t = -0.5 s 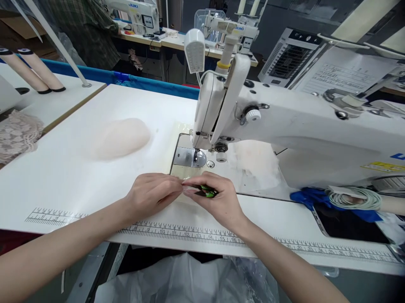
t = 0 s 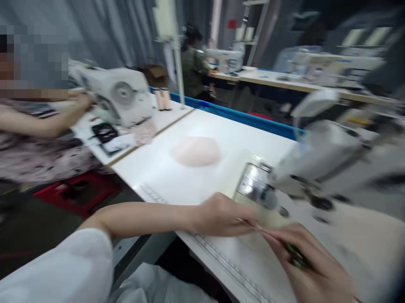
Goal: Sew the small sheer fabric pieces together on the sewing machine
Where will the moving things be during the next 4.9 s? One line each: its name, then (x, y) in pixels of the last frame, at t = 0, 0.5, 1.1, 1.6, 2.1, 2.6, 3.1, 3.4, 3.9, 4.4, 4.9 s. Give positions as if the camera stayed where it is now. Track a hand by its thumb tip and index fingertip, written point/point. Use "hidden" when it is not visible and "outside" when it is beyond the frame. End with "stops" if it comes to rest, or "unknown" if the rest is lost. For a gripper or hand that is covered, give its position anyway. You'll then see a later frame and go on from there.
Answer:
green thread snips: (295, 255) (283, 247) (313, 234) (274, 232) (269, 230) (269, 231) (287, 235) (282, 245) (315, 239) (278, 231) (279, 231)
small sheer fabric pieces: (254, 231) (250, 223) (251, 228) (255, 223) (254, 223) (254, 224) (261, 226) (256, 227) (247, 224) stops
left hand: (253, 226)/(251, 230) (248, 220)/(260, 218) (255, 222)/(255, 229) (248, 214)/(258, 219) (249, 216)/(257, 220) (252, 218)/(256, 220) (251, 219)/(257, 222) (255, 223)/(256, 227) (259, 225)/(256, 229) (262, 216)/(260, 226) (258, 214)/(260, 219)
right hand: (270, 236)/(262, 227) (256, 231)/(256, 225) (287, 217)/(289, 224) (275, 237)/(265, 217) (271, 236)/(261, 217) (270, 235)/(262, 218) (281, 234)/(273, 213) (264, 232)/(259, 221) (290, 221)/(291, 240) (268, 229)/(265, 209) (269, 227)/(265, 209)

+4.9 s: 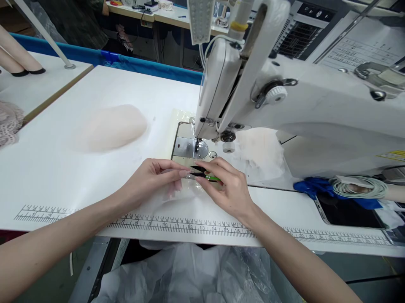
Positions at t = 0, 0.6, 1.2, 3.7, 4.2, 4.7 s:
small sheer fabric pieces: (184, 185) (184, 186) (183, 186) hidden hidden (170, 189)
left hand: (187, 170)/(192, 174) (188, 170)/(184, 184) (187, 171)/(185, 183) unknown

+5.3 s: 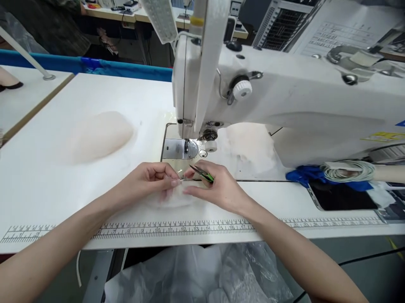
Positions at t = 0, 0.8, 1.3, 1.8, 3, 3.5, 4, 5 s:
green thread snips: (204, 174) (230, 162) (248, 165) (336, 214) (203, 181) (299, 201) (403, 273) (297, 205)
small sheer fabric pieces: (177, 193) (176, 192) (173, 203) (167, 205) (179, 195) (176, 197) (177, 199) (181, 203)
left hand: (181, 181)/(177, 187) (179, 185)/(181, 178) (178, 193)/(169, 199) (176, 189)/(175, 194) (174, 188)/(175, 195) (173, 185)/(174, 186) (175, 187)/(179, 180) (173, 189)/(178, 189)
right hand: (182, 191)/(186, 178) (209, 167)/(211, 171) (234, 160)/(234, 165) (317, 219)/(308, 217) (179, 185)/(185, 188) (269, 190)/(275, 199) (359, 255)/(349, 224) (197, 196)/(193, 188)

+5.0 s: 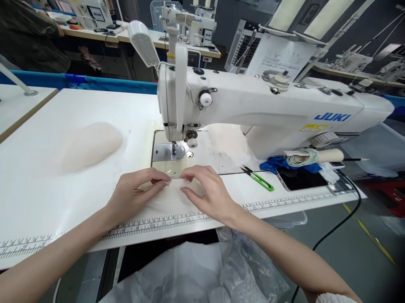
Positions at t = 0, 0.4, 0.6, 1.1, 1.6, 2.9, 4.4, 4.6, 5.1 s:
small sheer fabric pieces: (173, 193) (173, 192) (174, 192) (176, 194) (177, 202) (191, 285) (180, 164) stops
left hand: (165, 182)/(169, 182) (164, 181)/(167, 182) (162, 180)/(167, 181) (170, 190)/(175, 182) (171, 192)/(170, 197) (183, 248)/(183, 261) (172, 169)/(180, 161) stops
right hand: (186, 187)/(182, 179) (181, 185)/(186, 182) (182, 182)/(187, 182) (185, 186)/(183, 189) (188, 193)/(182, 201) unknown

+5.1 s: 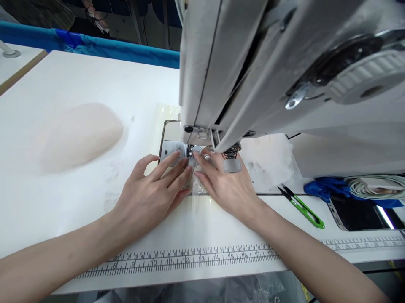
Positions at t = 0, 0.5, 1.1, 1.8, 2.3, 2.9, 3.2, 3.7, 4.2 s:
left hand: (186, 183)/(193, 170) (190, 187)/(193, 170) (189, 185)/(195, 167) (189, 166)/(193, 166) (186, 182)/(193, 176) (188, 194)/(194, 175) (189, 190)/(194, 171) (189, 184)/(195, 163) (188, 184)/(192, 165)
right hand: (198, 170)/(199, 164) (198, 171)/(199, 166) (198, 168)/(197, 155) (209, 173)/(203, 173) (206, 174)/(198, 177) (204, 177)/(195, 177) (204, 174)/(196, 174) (205, 170)/(194, 169) (203, 170)/(196, 171)

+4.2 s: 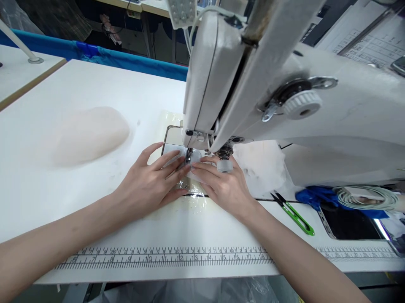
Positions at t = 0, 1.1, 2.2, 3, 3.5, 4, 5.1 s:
small sheer fabric pieces: (190, 167) (189, 165) (184, 164) (186, 162) (185, 161) (183, 163) (187, 167)
left hand: (186, 184)/(191, 167) (186, 183)/(192, 166) (175, 172)/(182, 162) (188, 192)/(189, 169) (189, 191)/(191, 168) (180, 186)/(186, 175) (189, 164)/(187, 163)
right hand: (200, 172)/(194, 173) (201, 169)/(193, 170) (214, 178)/(194, 175) (209, 172)/(196, 164) (212, 172)/(195, 163) (207, 172)/(191, 165) (194, 164)/(195, 165)

